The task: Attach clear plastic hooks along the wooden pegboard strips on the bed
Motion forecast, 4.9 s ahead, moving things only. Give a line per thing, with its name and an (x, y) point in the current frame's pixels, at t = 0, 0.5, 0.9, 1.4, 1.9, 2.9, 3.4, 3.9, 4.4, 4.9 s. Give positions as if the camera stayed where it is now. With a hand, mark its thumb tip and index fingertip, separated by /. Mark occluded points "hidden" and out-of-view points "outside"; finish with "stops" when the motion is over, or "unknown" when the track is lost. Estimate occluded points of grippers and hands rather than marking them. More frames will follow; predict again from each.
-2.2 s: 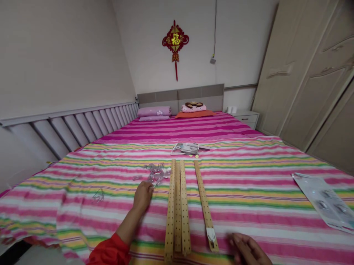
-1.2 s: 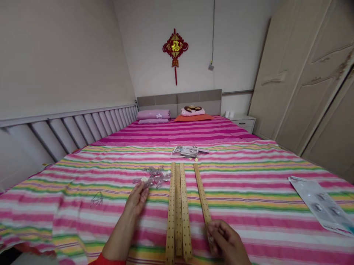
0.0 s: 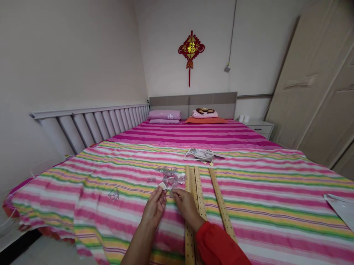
white adhesive hook with metal prong: (163, 186) (183, 200) (215, 215) (235, 227) (230, 229) (232, 231) (232, 233) (230, 234) (231, 229) (231, 229)
left hand: (162, 189)/(160, 187) (182, 200)/(183, 200) (215, 216)/(217, 219) (225, 223)/(227, 222) (224, 227)/(231, 225) (236, 232)/(240, 235) (232, 232)/(239, 237) unknown
right hand: (174, 193)/(170, 196) (184, 197)/(183, 201) (220, 212)/(219, 214) (236, 221)/(240, 228) (232, 222)/(237, 230) (231, 221)/(236, 230) (232, 223)/(237, 228) (231, 223)/(236, 229) (235, 218)/(240, 233) (235, 216)/(240, 233)

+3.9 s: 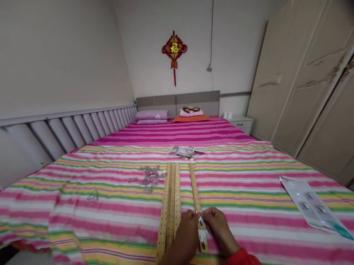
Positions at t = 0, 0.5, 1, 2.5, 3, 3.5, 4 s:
white adhesive hook with metal prong: hidden hidden hidden (182, 202) (194, 212) (204, 209) (202, 199)
right hand: (201, 211)/(206, 215) (204, 205)/(209, 218) (205, 204)/(209, 218) (202, 202)/(201, 212) (202, 215)/(201, 223) (209, 211)/(207, 213) (205, 197)/(206, 202)

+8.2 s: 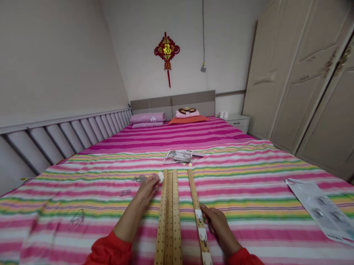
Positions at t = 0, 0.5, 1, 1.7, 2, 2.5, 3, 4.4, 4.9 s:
white adhesive hook with metal prong: (160, 177) (178, 202) (189, 218) (199, 230) (201, 242) (205, 222) (197, 200) stops
left hand: (158, 177)/(159, 177) (178, 205)/(177, 201) (190, 219)/(190, 216) (199, 238)/(199, 235) (200, 236)/(199, 232) (202, 215)/(201, 220) (199, 198)/(195, 201) (196, 199)/(192, 202) (193, 200)/(192, 201)
right hand: (202, 203)/(205, 216) (202, 206)/(206, 216) (199, 221)/(196, 211) (204, 229)/(200, 218) (206, 238)/(199, 235) (209, 220)/(209, 223) (199, 197)/(203, 203) (198, 196)/(201, 201) (195, 195)/(201, 201)

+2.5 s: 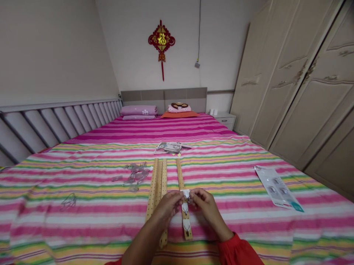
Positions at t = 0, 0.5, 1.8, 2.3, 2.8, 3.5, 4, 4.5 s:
white adhesive hook with metal prong: (186, 194) (182, 181) stops
left hand: (185, 190)/(184, 195) (184, 180)/(180, 183) (182, 182)/(178, 185) (179, 184)/(178, 185) (180, 176)/(178, 176) (181, 183)/(179, 184) (180, 181)/(179, 183) (149, 168)/(150, 167)
right hand: (189, 193)/(190, 196) (184, 179)/(187, 184) (184, 180)/(186, 184) (182, 179)/(186, 184) (181, 180)/(186, 184) (182, 179)/(187, 185) stops

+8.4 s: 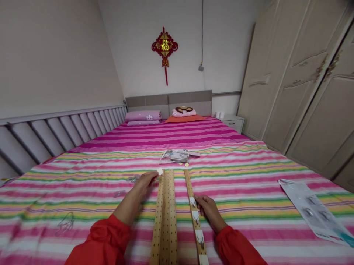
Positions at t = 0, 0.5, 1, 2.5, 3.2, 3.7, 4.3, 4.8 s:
white adhesive hook with metal prong: (160, 172) (172, 184) (191, 204) (194, 195) (191, 188) stops
right hand: (195, 195)/(200, 204) (194, 198)/(191, 192) (195, 203)/(193, 204) (198, 194)/(198, 196) (192, 186)/(194, 188) (192, 187)/(195, 189) stops

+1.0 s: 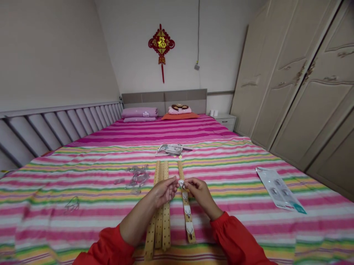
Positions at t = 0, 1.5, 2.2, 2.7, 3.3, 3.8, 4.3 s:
white adhesive hook with metal prong: (181, 183) (184, 178) stops
right hand: (184, 182)/(183, 184) (187, 177)/(187, 179) (184, 173)/(186, 175) (183, 174)/(186, 176) (183, 174)/(186, 177) stops

